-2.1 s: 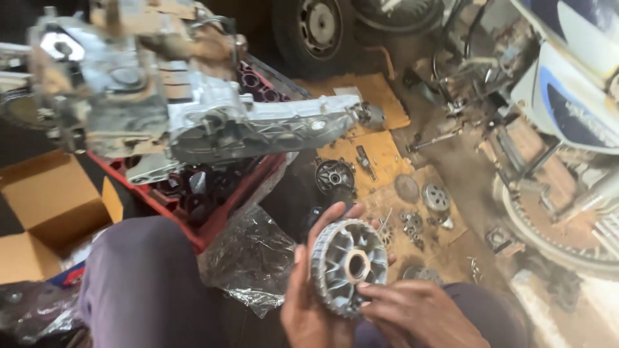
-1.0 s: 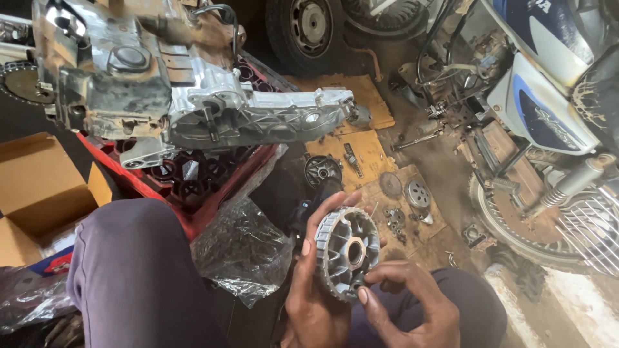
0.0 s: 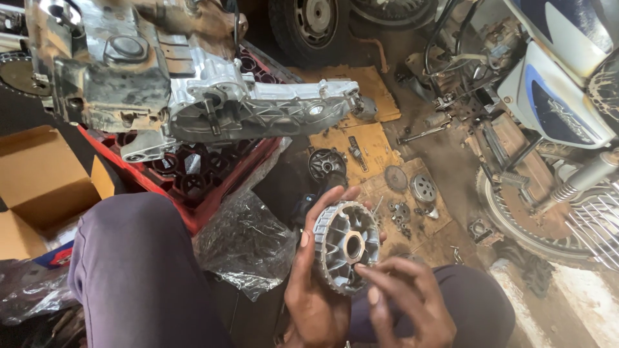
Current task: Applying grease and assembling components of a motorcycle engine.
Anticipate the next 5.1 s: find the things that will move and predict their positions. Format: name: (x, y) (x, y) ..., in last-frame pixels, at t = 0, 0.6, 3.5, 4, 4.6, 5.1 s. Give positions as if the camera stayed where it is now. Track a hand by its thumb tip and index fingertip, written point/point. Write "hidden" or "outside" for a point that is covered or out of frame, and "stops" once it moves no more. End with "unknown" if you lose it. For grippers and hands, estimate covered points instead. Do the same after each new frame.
round metal variator pulley: (346, 246) (341, 245) hidden hidden (308, 238) (333, 268)
small dark roller weight: hidden hidden (415, 213) (420, 216) (462, 267) (415, 310)
right hand: (373, 291)/(367, 272) (357, 309)/(355, 275) (413, 215)/(414, 210) (429, 217)/(424, 213) (473, 286)/(472, 258) (418, 323)/(427, 301)

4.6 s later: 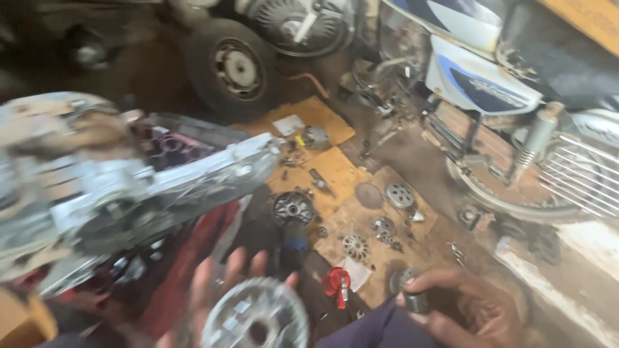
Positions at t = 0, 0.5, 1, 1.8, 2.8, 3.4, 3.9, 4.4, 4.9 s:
round metal variator pulley: (256, 317) outside outside outside outside outside outside outside outside
small dark roller weight: (417, 301) outside outside outside outside outside hidden hidden hidden
left hand: (181, 305)/(208, 261) outside/(187, 289) outside/(193, 304) outside/(196, 312) outside/(213, 300) outside/(208, 300) outside/(213, 301) outside/(213, 302) outside/(212, 303)
right hand: (434, 319)/(423, 287) outside outside outside outside outside outside outside outside

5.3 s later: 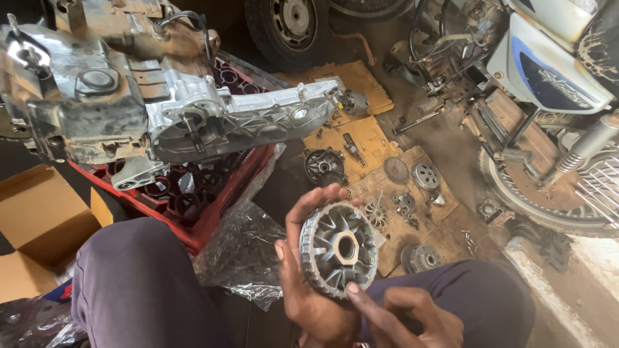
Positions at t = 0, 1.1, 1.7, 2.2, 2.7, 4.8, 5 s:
round metal variator pulley: (339, 250) (339, 250) (338, 252) (336, 248) (370, 237) (339, 222) (371, 235)
left hand: (275, 242)/(317, 194) (277, 239)/(319, 193) (278, 241)/(320, 197) (276, 237)/(310, 189) (305, 231)/(344, 185) (289, 208)/(314, 192) (324, 243)/(340, 192)
right hand: (361, 311)/(355, 287) (375, 313)/(362, 277) (358, 302)/(352, 278) (400, 287)/(397, 245) (429, 234)/(446, 172) (449, 271)/(409, 255) (402, 290)/(399, 259)

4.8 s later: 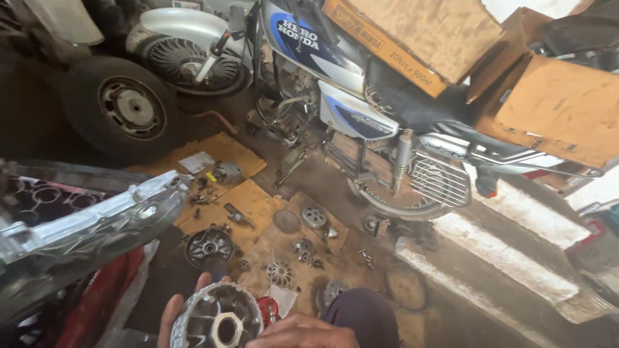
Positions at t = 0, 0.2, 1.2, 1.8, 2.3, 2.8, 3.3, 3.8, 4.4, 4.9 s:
round metal variator pulley: (218, 319) (226, 337) outside outside outside outside outside outside outside outside
left hand: (148, 335)/(179, 299) outside/(184, 302) outside/(164, 311) outside/(167, 309) outside/(168, 312) outside/(162, 312) outside/(157, 315) outside/(164, 314) outside/(159, 313) outside/(166, 309)
right hand: (298, 343)/(268, 339) outside/(263, 347) outside outside outside outside outside outside outside outside

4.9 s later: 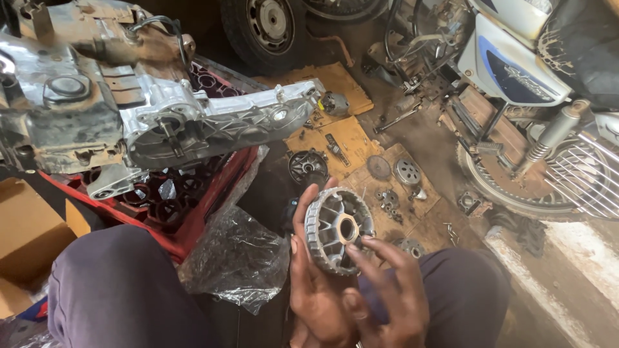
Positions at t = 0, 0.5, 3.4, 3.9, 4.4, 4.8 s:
round metal variator pulley: (339, 230) (336, 230) hidden (324, 207) (313, 272) (323, 281)
small dark roller weight: hidden hidden (422, 211) (485, 205) (402, 255) (332, 297)
right hand: (351, 285)/(358, 250) (353, 285)/(354, 255) (436, 215)/(427, 209) (494, 217)/(492, 200) (422, 269)/(407, 248) (341, 302)/(344, 289)

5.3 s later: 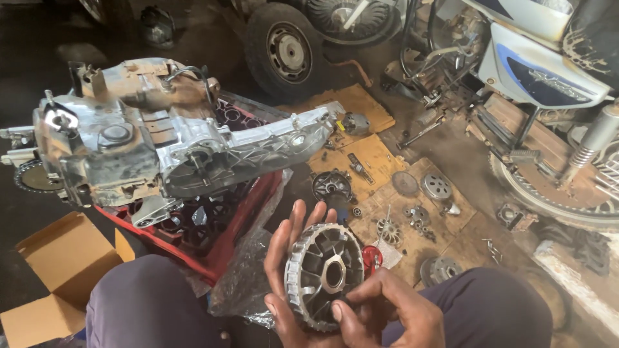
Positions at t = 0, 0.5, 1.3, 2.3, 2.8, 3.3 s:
round metal variator pulley: (325, 276) (317, 272) (314, 269) (320, 269) (341, 264) (347, 252)
left hand: (260, 297)/(282, 223) (249, 285)/(273, 218) (245, 281)/(269, 215) (253, 275)/(282, 214) (294, 276)/(292, 198) (284, 250)/(325, 198)
right hand: (344, 307)/(357, 302) (336, 331)/(332, 300) (345, 329)/(332, 306) (351, 339)/(337, 303) (365, 308)/(394, 254) (390, 296)/(384, 279)

